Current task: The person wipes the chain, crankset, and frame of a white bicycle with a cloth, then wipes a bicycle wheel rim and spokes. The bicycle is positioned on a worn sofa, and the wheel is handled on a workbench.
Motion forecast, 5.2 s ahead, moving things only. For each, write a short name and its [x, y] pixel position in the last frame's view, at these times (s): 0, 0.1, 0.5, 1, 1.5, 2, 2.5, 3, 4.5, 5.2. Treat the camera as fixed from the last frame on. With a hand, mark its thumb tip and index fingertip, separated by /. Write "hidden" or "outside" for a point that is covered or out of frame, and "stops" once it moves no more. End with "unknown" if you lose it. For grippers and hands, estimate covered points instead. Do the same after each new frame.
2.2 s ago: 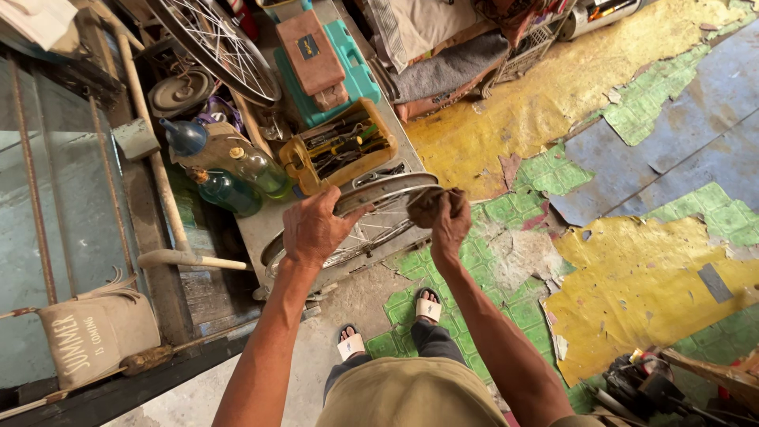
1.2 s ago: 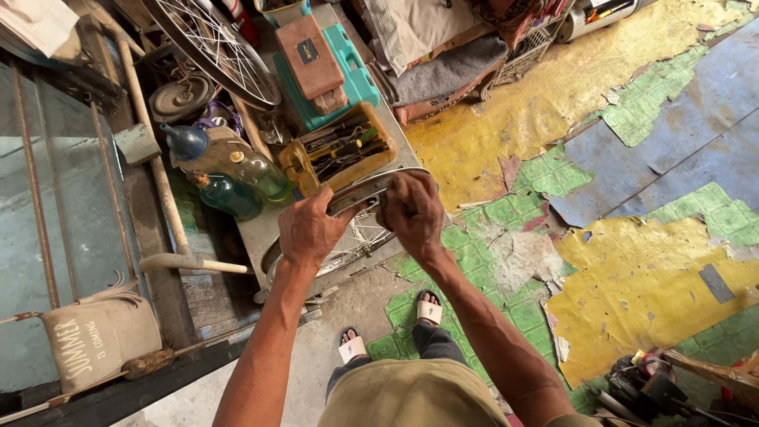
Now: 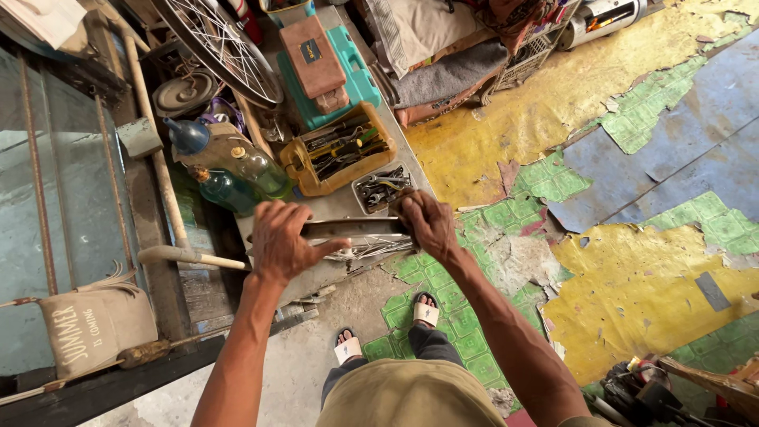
small spoked metal wheel rim: [338, 235] [342, 245] [327, 259] [325, 265] [352, 234] [367, 216] [373, 208] [364, 217] stops
dirty brown cloth: [406, 208] [402, 217] [390, 265] [379, 310] [410, 257] [406, 235] [388, 249] [368, 263] [357, 264] [353, 260]
left hand: [348, 249]/[306, 228] [345, 254]/[303, 213] [310, 250]/[274, 243] [314, 260]/[297, 244] [351, 229]/[345, 216] [381, 197]/[365, 190] [383, 187]/[368, 177] [374, 187]/[358, 181] [366, 187]/[350, 180] [361, 183]/[343, 176]
right hand: [408, 199]/[400, 205] [408, 207]/[402, 214] [388, 255]/[381, 269] [386, 285]/[387, 299] [414, 248]/[421, 238] [407, 228]/[412, 209] [381, 246]/[382, 233] [366, 255]/[362, 257] [364, 255]/[371, 246] [352, 256]/[353, 252]

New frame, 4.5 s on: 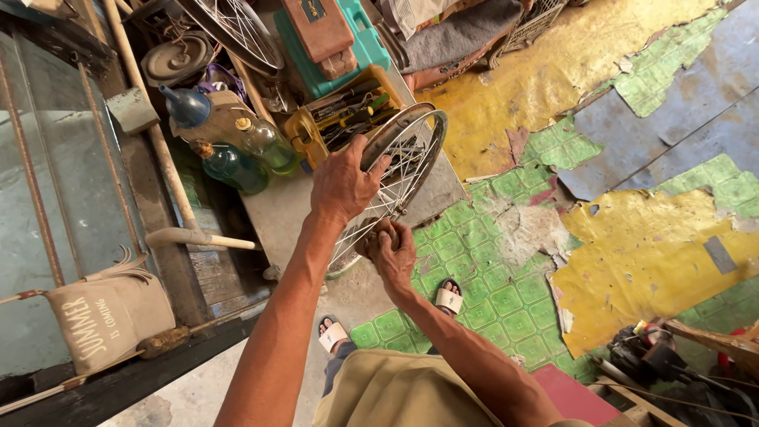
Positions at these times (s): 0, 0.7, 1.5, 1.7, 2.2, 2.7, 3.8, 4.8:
small spoked metal wheel rim: [382, 192] [382, 190] [389, 196] [384, 198] [381, 195] [387, 198] [391, 208] [384, 209]
dirty brown cloth: [375, 240] [372, 236] [356, 244] [366, 237] [367, 230] [375, 212] [425, 166] [425, 194]
left hand: [389, 157]/[370, 150] [383, 153]/[362, 146] [395, 158]/[378, 156] [387, 158]/[369, 150] [383, 159]/[365, 161] [402, 157]/[372, 159] [411, 172]/[384, 171] [398, 181]/[373, 178]
right hand: [382, 230]/[388, 221] [371, 232]/[373, 227] [354, 243]/[350, 235] [374, 224]/[373, 215] [365, 216]/[365, 209] [377, 195]/[377, 189] [434, 141]/[431, 146] [431, 182]/[422, 178]

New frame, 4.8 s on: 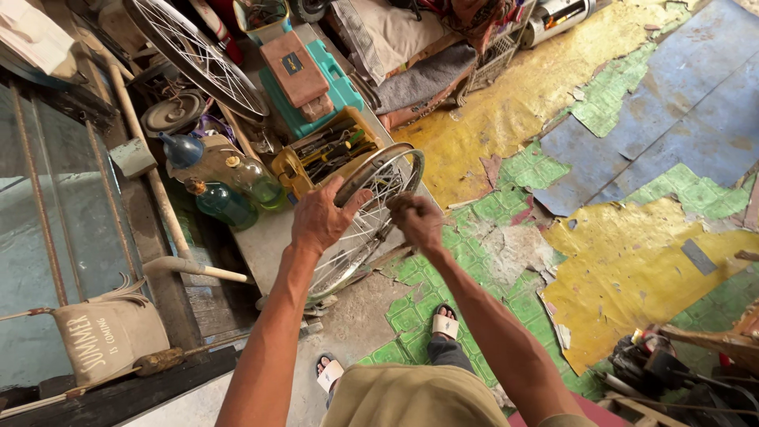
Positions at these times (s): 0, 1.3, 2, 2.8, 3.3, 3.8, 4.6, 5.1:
dirty brown cloth: [401, 210] [391, 217] [401, 226] [401, 217] [393, 217] [363, 234] [389, 206] [422, 197]
left hand: [371, 193]/[350, 196] [376, 197]/[352, 190] [379, 204]/[358, 196] [376, 203]/[355, 193] [365, 213]/[343, 204] [352, 229]/[330, 204] [376, 208]/[349, 204] [377, 205]/[350, 202]
right hand: [405, 198]/[396, 195] [388, 209]/[381, 209] [385, 231]/[390, 231] [399, 207]/[393, 193] [390, 198]/[386, 191] [357, 225]/[354, 222] [391, 188]/[389, 193] [423, 196]/[420, 199]

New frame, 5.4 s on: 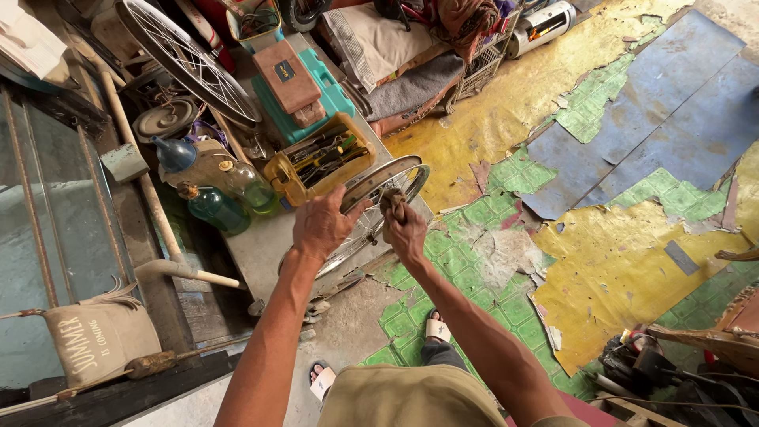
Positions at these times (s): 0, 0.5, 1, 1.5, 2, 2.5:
small spoked metal wheel rim: [363, 221] [369, 220] [388, 233] stops
dirty brown cloth: [393, 204] [409, 209] hidden hidden hidden hidden
left hand: [369, 205]/[346, 205] [395, 207]/[372, 207] [434, 216]/[433, 213] stops
right hand: [392, 204]/[391, 213] [409, 192]/[415, 182] [424, 208]/[424, 215] stops

